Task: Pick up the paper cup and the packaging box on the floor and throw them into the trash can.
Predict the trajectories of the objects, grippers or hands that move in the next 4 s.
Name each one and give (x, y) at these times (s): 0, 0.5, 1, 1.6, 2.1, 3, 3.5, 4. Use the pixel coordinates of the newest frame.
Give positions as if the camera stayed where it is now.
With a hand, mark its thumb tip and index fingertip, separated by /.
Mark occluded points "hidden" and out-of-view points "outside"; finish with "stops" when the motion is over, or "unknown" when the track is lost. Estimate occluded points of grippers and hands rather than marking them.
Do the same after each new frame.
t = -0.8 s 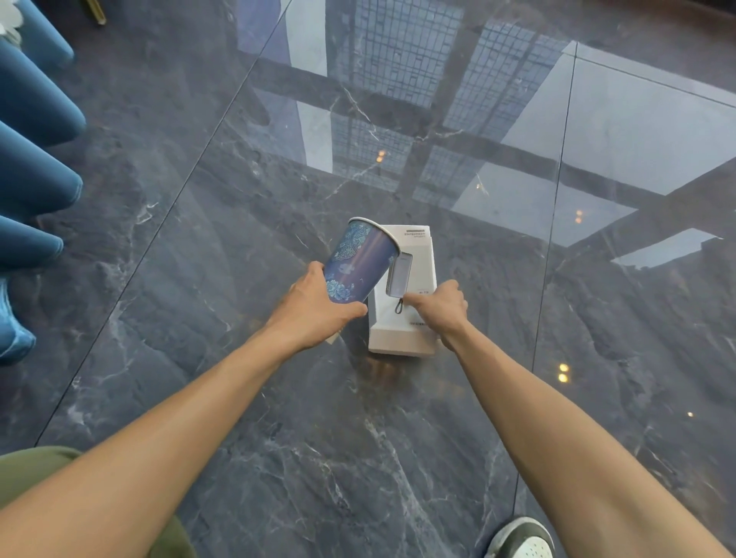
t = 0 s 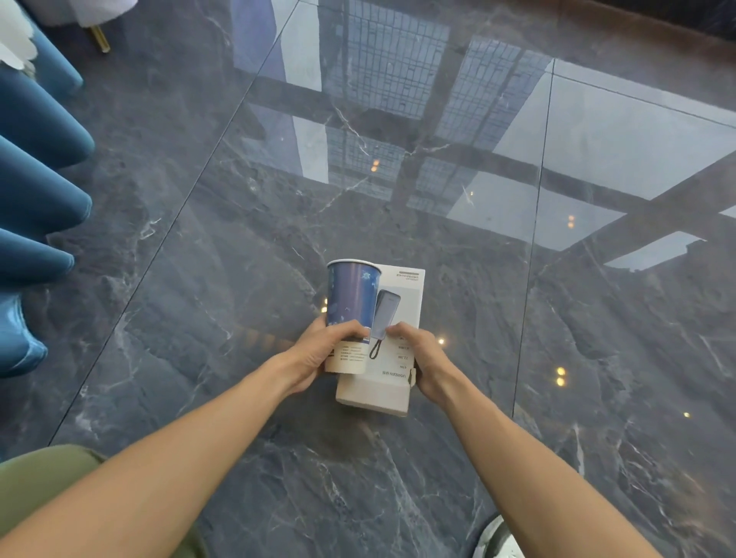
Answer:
blue paper cup: (351, 313) (314, 303) hidden hidden hidden hidden hidden hidden
white power bank packaging box: (385, 339) (412, 351) hidden hidden hidden hidden hidden hidden
left hand: (372, 337)/(361, 319) (386, 363)/(348, 320) unknown
right hand: (389, 335)/(383, 334) (401, 324)/(426, 333) unknown

